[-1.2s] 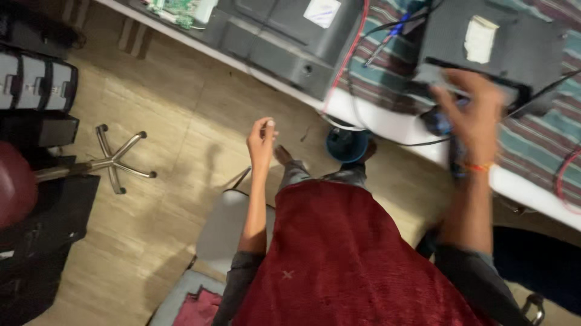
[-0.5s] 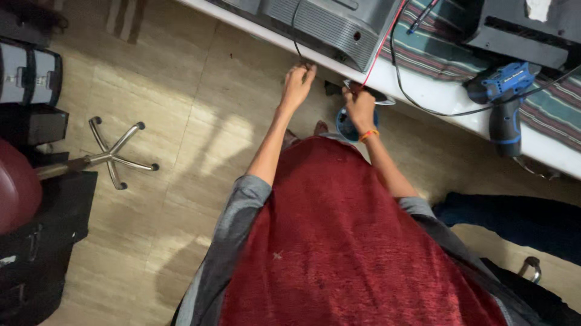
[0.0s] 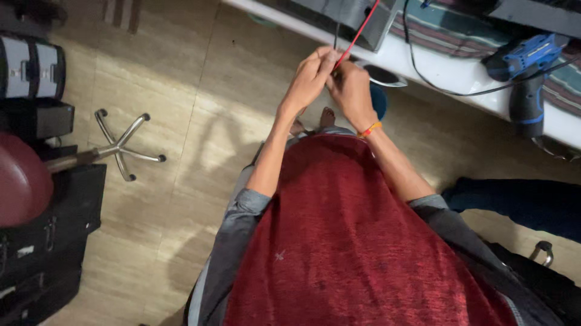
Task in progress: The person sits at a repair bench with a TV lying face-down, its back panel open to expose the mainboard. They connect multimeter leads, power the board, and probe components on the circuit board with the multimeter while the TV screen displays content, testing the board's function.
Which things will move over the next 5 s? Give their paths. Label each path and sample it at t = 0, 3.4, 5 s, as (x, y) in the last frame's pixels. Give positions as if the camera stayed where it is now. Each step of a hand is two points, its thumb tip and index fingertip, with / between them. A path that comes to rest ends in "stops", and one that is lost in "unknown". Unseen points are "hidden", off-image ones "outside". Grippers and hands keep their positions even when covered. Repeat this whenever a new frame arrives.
grey test probe with red lead: (341, 62) hidden outside
grey test probe with black lead: (335, 45) hidden outside
right hand: (328, 75)/(333, 68) outside outside

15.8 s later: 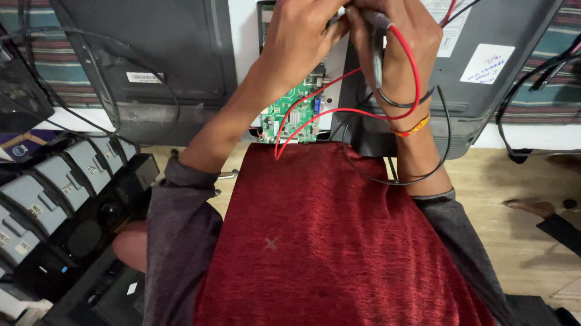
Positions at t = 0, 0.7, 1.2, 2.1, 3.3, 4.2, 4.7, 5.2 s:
grey test probe with red lead: (374, 17) (316, 13) (306, 14) (295, 11) (320, 14) (293, 6) outside (262, 2)
grey test probe with black lead: (378, 56) (433, 31) (422, 8) (401, 6) outside outside (385, 16) (367, 11)
left hand: (350, 22)/outside (331, 15)/outside (322, 16)/outside (314, 12)/(309, 2) (320, 20)/outside (311, 5)/outside outside outside
right hand: (358, 17)/(364, 11) (402, 5)/outside (371, 1)/(381, 1) (361, 1)/outside outside outside outside outside

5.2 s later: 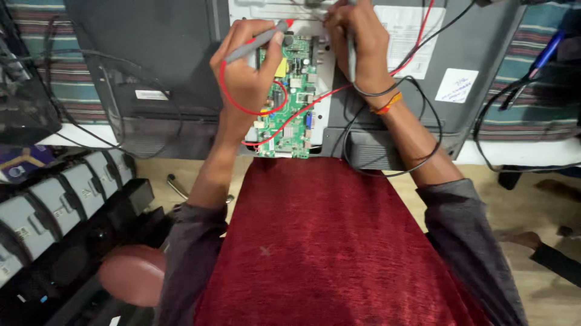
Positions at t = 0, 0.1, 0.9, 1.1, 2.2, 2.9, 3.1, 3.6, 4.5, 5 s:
grey test probe with red lead: (257, 41) (260, 42) (266, 44) (274, 47) (332, 73) (454, 99) (475, 92) (468, 71) (443, 76) (436, 74)
grey test probe with black lead: (351, 50) (356, 45) (354, 51) (347, 55) (386, 75) (443, 129) (448, 119) (439, 92) (426, 95) (426, 91)
left hand: (278, 36)/(271, 30) (281, 37)/(274, 29) (289, 39)/(283, 30) (294, 40)/(289, 31) (338, 72)/(345, 42) (362, 89)/(371, 62) (375, 116)/(392, 121) (337, 128)/(344, 128) (317, 118)/(326, 120) outside
right hand: (337, 24)/(339, 25) (338, 15)/(346, 15) (335, 28)/(343, 29) (338, 33)/(342, 28) (340, 81)/(367, 53) (439, 107)/(460, 104) (447, 90)/(469, 96) (429, 79)/(449, 73) (424, 78)/(433, 79) (419, 81)/(434, 76)

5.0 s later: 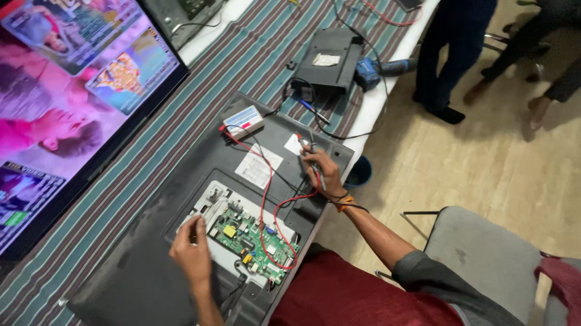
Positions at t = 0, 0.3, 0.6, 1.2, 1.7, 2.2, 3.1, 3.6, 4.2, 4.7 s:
grey test probe with red lead: (307, 156) (307, 157) (307, 157) (307, 158) (310, 158) (310, 150) (317, 146) (312, 154) (310, 156) (307, 155)
grey test probe with black lead: (315, 163) (316, 167) (317, 168) (318, 167) (319, 166) (316, 163) (327, 158) (319, 163) (317, 163) (314, 161)
left hand: (201, 221)/(198, 216) (200, 203)/(198, 196) (200, 201)/(200, 195) (200, 201)/(198, 198) (204, 199)/(202, 197) (202, 197)/(201, 195) (213, 204)/(209, 200) (232, 182)/(246, 169) (406, 209)/(439, 216) (307, 115)/(344, 106)

